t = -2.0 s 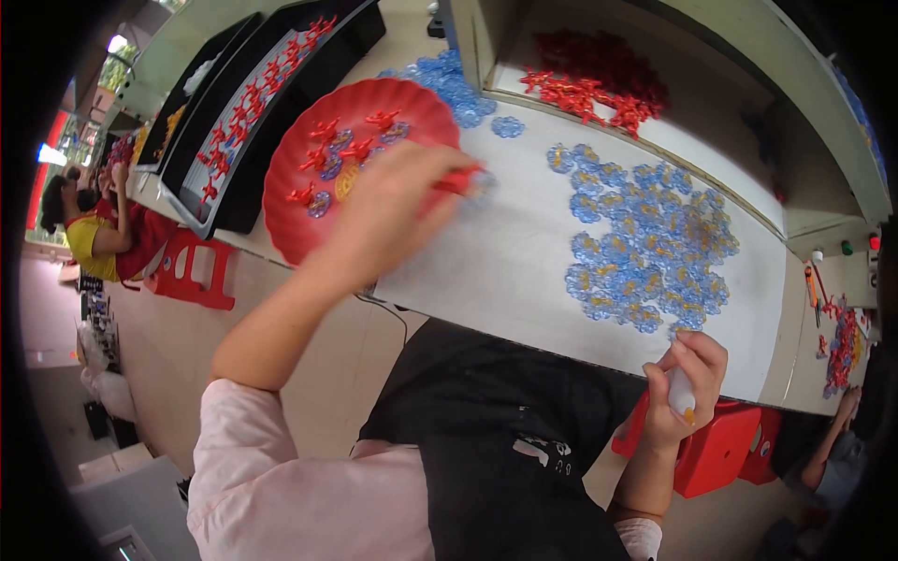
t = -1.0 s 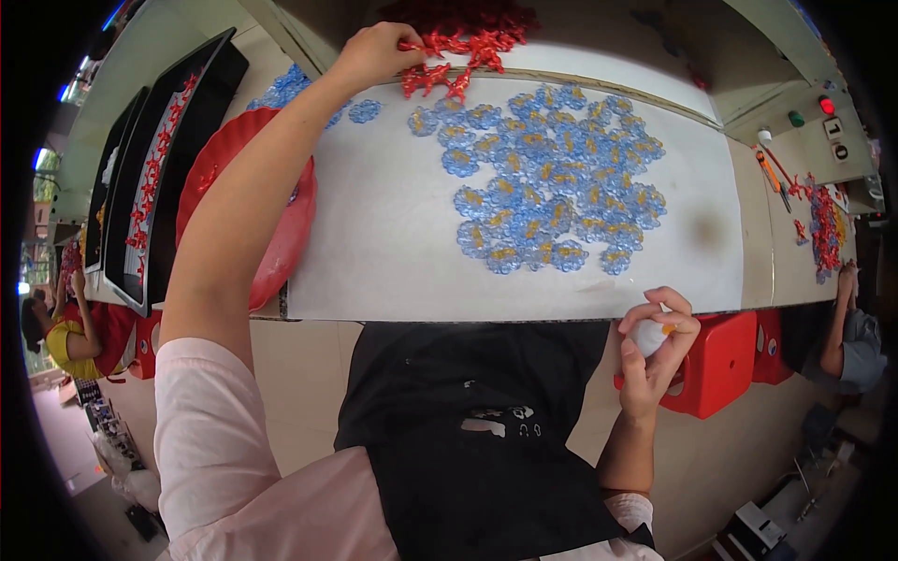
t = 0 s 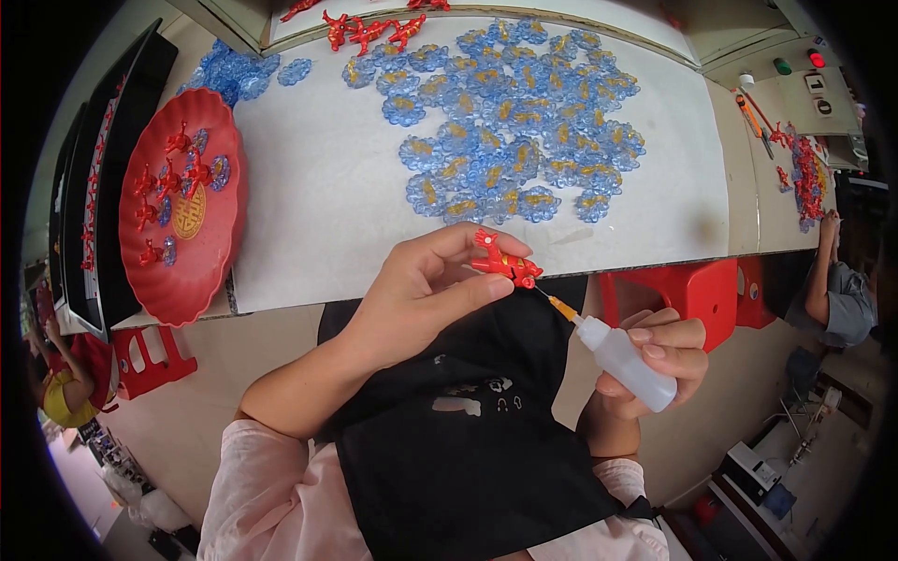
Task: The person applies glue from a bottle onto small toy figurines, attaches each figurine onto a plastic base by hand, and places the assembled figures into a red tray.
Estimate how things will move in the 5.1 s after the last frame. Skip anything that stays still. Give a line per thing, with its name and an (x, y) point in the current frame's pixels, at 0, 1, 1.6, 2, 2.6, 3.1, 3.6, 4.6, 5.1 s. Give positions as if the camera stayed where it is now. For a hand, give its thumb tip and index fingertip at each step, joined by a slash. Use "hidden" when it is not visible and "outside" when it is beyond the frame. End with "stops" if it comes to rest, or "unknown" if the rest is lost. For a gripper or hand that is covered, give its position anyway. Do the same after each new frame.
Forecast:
white glue bottle with orange nozzle: (626, 363) (622, 356) (614, 266) (592, 286) (636, 340) (611, 336) (594, 338) (578, 364) (568, 348)
red toy figurine: (507, 262) (514, 266) (470, 234) (463, 226) (498, 271) (500, 282) (495, 286) (505, 288) (492, 287)
blue flower-shaped plastic base: (591, 206) (591, 206) (596, 215) (570, 231) (587, 306) (562, 313) (551, 318) (537, 328) (530, 325)
left hand: (508, 285)/(520, 250) (512, 282)/(525, 258) (474, 253)/(483, 220) (470, 244)/(479, 213) (494, 285)/(512, 261) (494, 297)/(511, 272) (492, 306)/(507, 285) (506, 303)/(514, 295) (491, 321)/(501, 295)
right hand: (581, 392)/(646, 351) (578, 378)/(638, 343) (611, 245)/(607, 216) (578, 264)/(585, 237) (585, 319)/(601, 298) (554, 310)/(556, 296) (540, 315)/(535, 301) (557, 332)/(535, 315) (524, 334)/(517, 311)

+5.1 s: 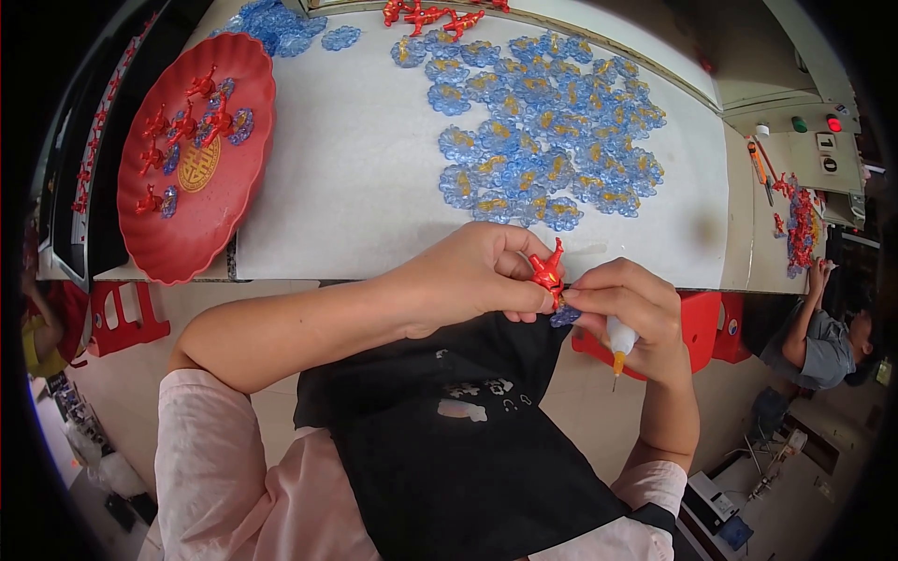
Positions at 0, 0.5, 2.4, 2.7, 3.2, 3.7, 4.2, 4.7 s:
white glue bottle with orange nozzle: (620, 335) (597, 342) (616, 439) (657, 341) (691, 308) (718, 321) (681, 360) (664, 354)
red toy figurine: (549, 271) (539, 270) (239, 161) (218, 165) (192, 170) (172, 174) stops
blue flower-shaped plastic base: (565, 316) (553, 313) (290, 139) (260, 148) (223, 162) (194, 175) stops
red toy figurine: (393, 10) (393, 10) (393, 10) (393, 10) outside (535, 224) (550, 249) (547, 250)
left hand: (553, 303)/(557, 280) (536, 301)/(539, 284) (144, 233)/(130, 192) (110, 199)/(111, 155) outside (583, 246)/(584, 224) (590, 271)/(600, 242) (580, 273)/(592, 243)
right hand: (575, 320)/(579, 296) (557, 321)/(559, 302) (540, 380)/(580, 371) (601, 304)/(639, 276) (658, 308)/(713, 276) (704, 333)/(722, 301) (640, 383)/(700, 359) (623, 378)/(681, 349)

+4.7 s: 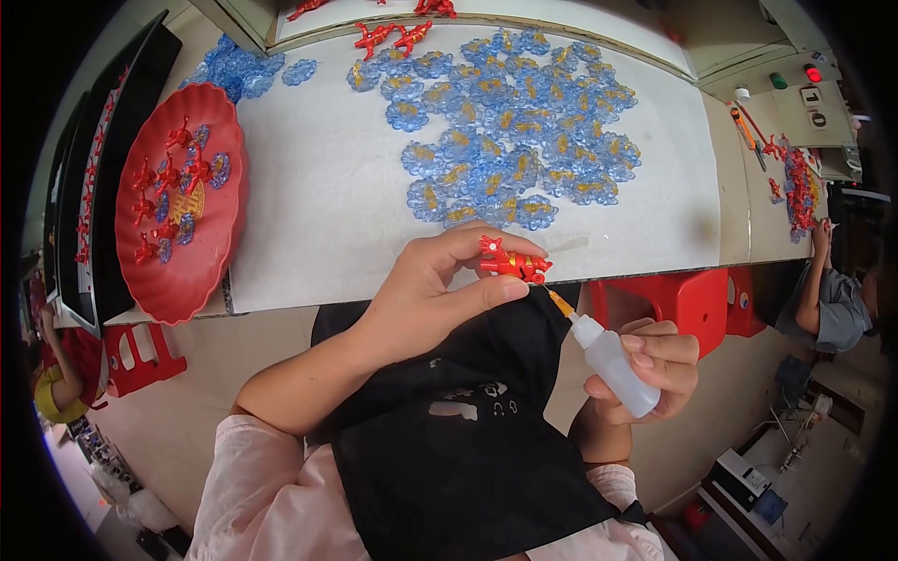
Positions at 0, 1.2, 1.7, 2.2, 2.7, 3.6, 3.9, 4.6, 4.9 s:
white glue bottle with orange nozzle: (616, 366) (694, 230) (674, 233) (635, 332) (615, 336) (598, 347) (591, 360) (587, 354) (567, 360)
red toy figurine: (514, 262) (487, 202) (511, 209) (530, 265) (512, 286) (508, 292) (505, 303) (503, 294) (492, 292)
blue flower-shaped plastic base: hidden hidden (657, 195) (620, 294) (557, 322) (537, 332) (530, 346) (529, 334) (512, 331)
left hand: (520, 291)/(533, 258) (487, 210)/(507, 200) (514, 219)/(526, 206) (528, 272)/(543, 259) (515, 307)/(531, 282) (516, 314)/(527, 294) (511, 323)/(525, 305) (512, 325)/(526, 295) (500, 319)/(510, 293)
right hand: (572, 393)/(636, 359) (678, 230)/(694, 213) (657, 220)/(666, 198) (625, 298)/(630, 283) (558, 323)/(563, 307) (545, 334)/(539, 315) (544, 345)/(533, 329) (541, 334)/(539, 314) (527, 332)/(524, 313)

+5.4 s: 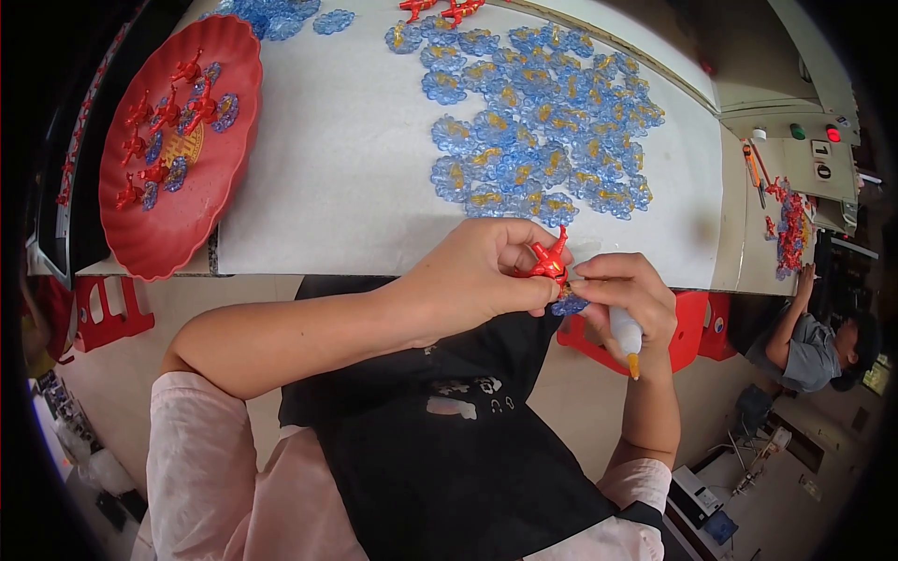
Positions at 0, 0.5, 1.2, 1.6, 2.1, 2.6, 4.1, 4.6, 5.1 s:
white glue bottle with orange nozzle: (626, 328) (621, 320) (588, 313) (619, 309) (593, 327) (577, 353) (683, 332) (685, 298) (723, 348)
red toy figurine: (550, 261) (552, 254) (524, 239) (552, 217) (543, 212) (546, 212) hidden (168, 63) (168, 63)
blue flower-shaped plastic base: (568, 303) (563, 300) (527, 288) (560, 264) (544, 264) (524, 280) hidden hidden hidden
red toy figurine: outside outside outside outside outside outside hidden (450, 92) (540, 249)
left hand: (556, 294)/(563, 266) (547, 286)/(552, 269) (520, 278)/(534, 242) (528, 246)/(540, 168) (529, 245)/(548, 192) (491, 256)/(504, 209) outside (565, 16)/(583, 49) (610, 259)/(612, 232)
right hand: (572, 305)/(579, 282) (561, 304)/(568, 281) (535, 288)/(537, 265) (558, 268)/(579, 249) (549, 264)/(566, 252) (534, 279)/(544, 265) (654, 313)/(703, 282) (673, 308)/(695, 267) (713, 368)/(740, 332)

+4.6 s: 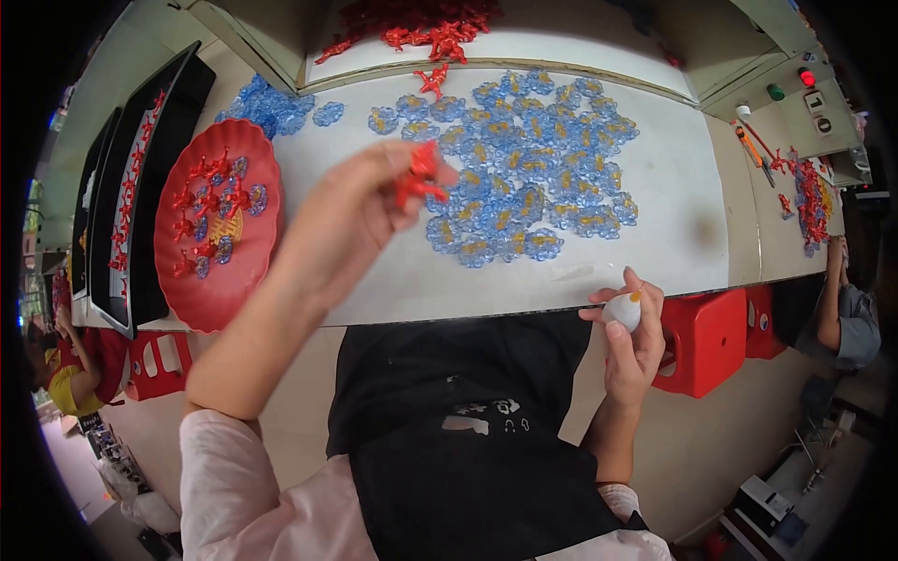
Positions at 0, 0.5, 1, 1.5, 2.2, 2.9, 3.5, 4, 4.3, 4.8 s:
white glue bottle with orange nozzle: (623, 311) (644, 352) (608, 365) (596, 362) (606, 355) (662, 224) (639, 287) (612, 349) (572, 344) (559, 341)
red toy figurine: (421, 175) (521, 287) (526, 292) (523, 295) (528, 295) (444, 239) (481, 259) (511, 294) (508, 301) (505, 302)
blue flower-shaped plastic base: hidden hidden hidden hidden (612, 199) (642, 199) (618, 247) (542, 330) (479, 335) (472, 332)
left hand: (408, 147)/(440, 154) (520, 294)/(527, 271) (524, 302)/(526, 277) (519, 303)/(522, 280) (523, 295)/(532, 278) (460, 235)/(471, 218) (488, 250)/(500, 238) (487, 298)/(508, 283) (475, 312)/(499, 298) (476, 312)/(494, 301)
right hand: (614, 323)/(627, 281) (628, 372)/(669, 334) (568, 392)/(628, 359) (559, 386)/(617, 357) (569, 378)/(627, 350) (654, 220)/(652, 203) (622, 285)/(626, 254) (569, 329)/(570, 316) (536, 333)/(525, 321) (518, 335)/(512, 318)

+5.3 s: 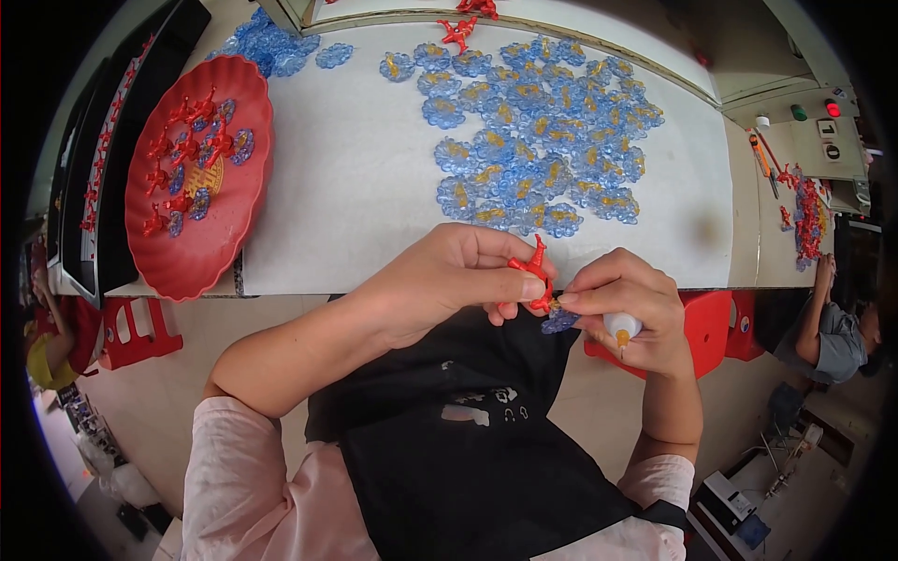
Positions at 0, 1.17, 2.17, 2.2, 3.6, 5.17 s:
white glue bottle with orange nozzle: (622, 323) (590, 329) (464, 488) (492, 484) (692, 328) (707, 336)
red toy figurine: (536, 276) (513, 276) (213, 331) (168, 314) hidden hidden
blue flower-shaped plastic base: (560, 320) (512, 326) (139, 434) (117, 381) hidden hidden
red toy figurine: (457, 32) (457, 32) (457, 32) (457, 32) hidden (534, 240)
left hand: (540, 283)/(548, 275) (522, 309)/(530, 295) (229, 374)/(228, 334) (181, 348)/(176, 314) (440, 5)/outside (571, 242)/(576, 217)
right hand: (574, 319)/(568, 302) (547, 321)/(541, 303) (425, 432)/(417, 413) (448, 430)/(445, 408) (667, 336)/(700, 300) (699, 357)/(723, 318)

